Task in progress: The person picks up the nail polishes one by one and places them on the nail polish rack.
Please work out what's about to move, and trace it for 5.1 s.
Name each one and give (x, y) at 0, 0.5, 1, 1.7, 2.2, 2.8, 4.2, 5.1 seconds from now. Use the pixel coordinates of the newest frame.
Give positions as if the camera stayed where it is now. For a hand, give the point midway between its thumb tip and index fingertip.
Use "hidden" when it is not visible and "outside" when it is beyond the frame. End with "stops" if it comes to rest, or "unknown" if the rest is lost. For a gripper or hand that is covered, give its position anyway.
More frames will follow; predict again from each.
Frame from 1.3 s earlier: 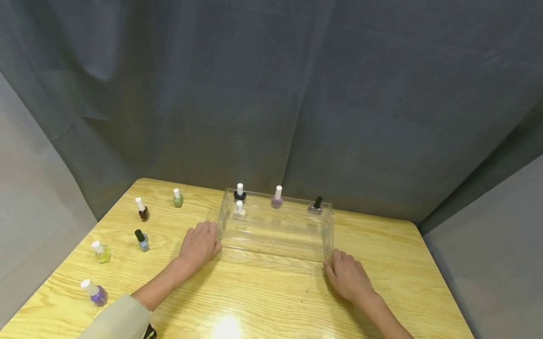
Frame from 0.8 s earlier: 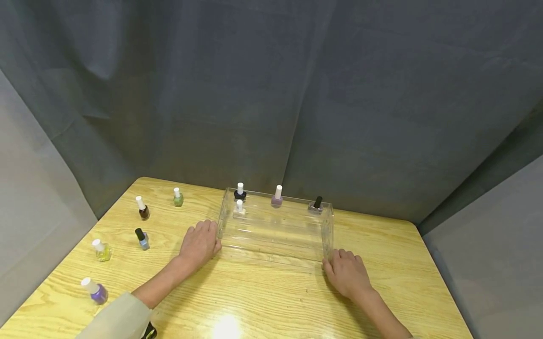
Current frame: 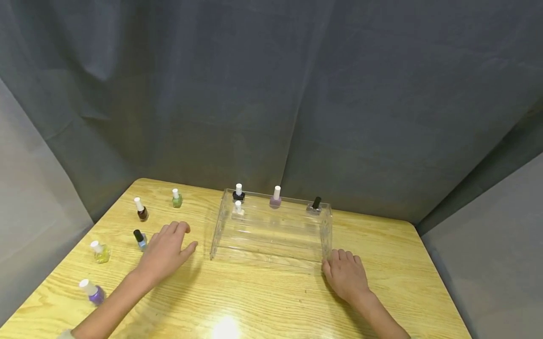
purple nail polish with white cap: (93, 292) (93, 292) (93, 292) (95, 290) (122, 268) (181, 238) (268, 207) (273, 214)
left hand: (202, 237) (123, 252) (114, 273) (115, 280) (139, 264) (194, 233) (279, 206) (284, 213)

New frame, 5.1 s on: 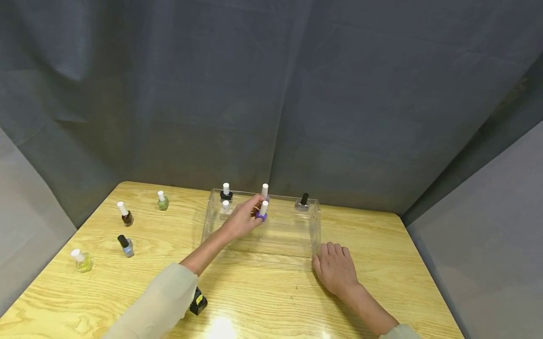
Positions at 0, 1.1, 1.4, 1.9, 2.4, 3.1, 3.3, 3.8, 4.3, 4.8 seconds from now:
light blue nail polish with black cap: (126, 246) (126, 246) (126, 246) (126, 246) (126, 245) (129, 243) (140, 236) (182, 223) (222, 216) (262, 215)
left hand: (273, 211) (238, 212) (190, 220) (140, 231) (143, 239) (144, 236) (153, 230) (193, 218) (233, 213) (272, 214)

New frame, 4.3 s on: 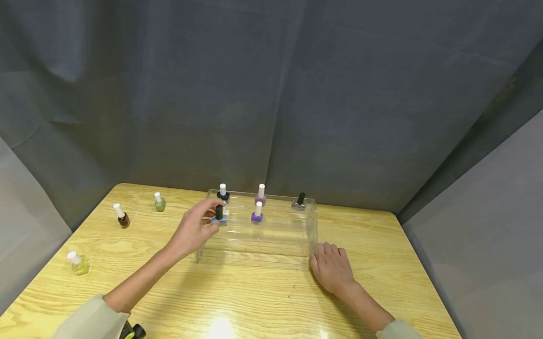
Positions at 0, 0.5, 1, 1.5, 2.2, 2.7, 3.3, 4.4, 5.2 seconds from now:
light blue nail polish with black cap: (219, 217) (258, 215) (289, 217) (298, 215) (301, 217) stops
left hand: (230, 213) (268, 213) (298, 213) (308, 212) (311, 214) (312, 213) (286, 215) (100, 232) (99, 250)

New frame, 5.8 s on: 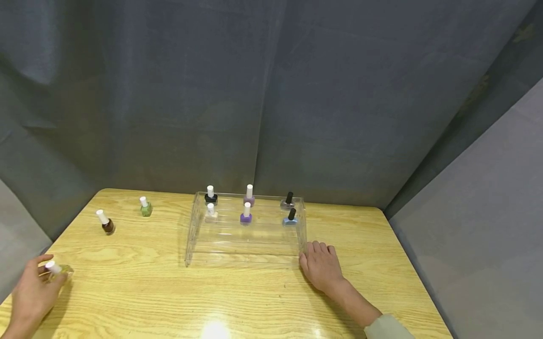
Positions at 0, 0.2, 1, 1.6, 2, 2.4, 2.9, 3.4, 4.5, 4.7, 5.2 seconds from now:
yellow nail polish with white cap: (59, 271) (68, 265) (142, 230) (187, 224) (200, 227) (207, 228) (208, 233) stops
left hand: (73, 261) (79, 257) (155, 227) (199, 220) (213, 223) (219, 226) (220, 231) (221, 232) (116, 212) (118, 213) (122, 215)

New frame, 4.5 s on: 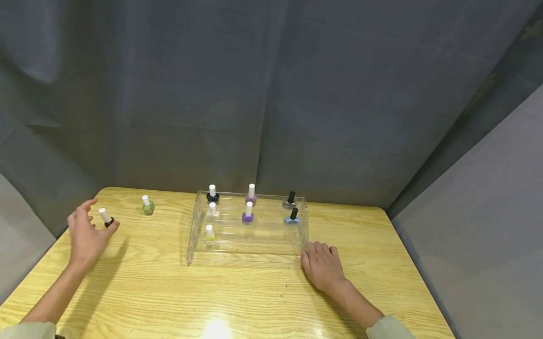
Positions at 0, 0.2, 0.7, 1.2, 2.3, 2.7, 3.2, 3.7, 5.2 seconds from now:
dark brown nail polish with white cap: (108, 220) (108, 220) (107, 219) (108, 218) (144, 212) (169, 210) (199, 212) (226, 221) (245, 231)
left hand: (118, 211) (120, 212) (124, 214) (122, 215) (156, 208) (179, 206) (209, 208) (236, 217) (255, 227)

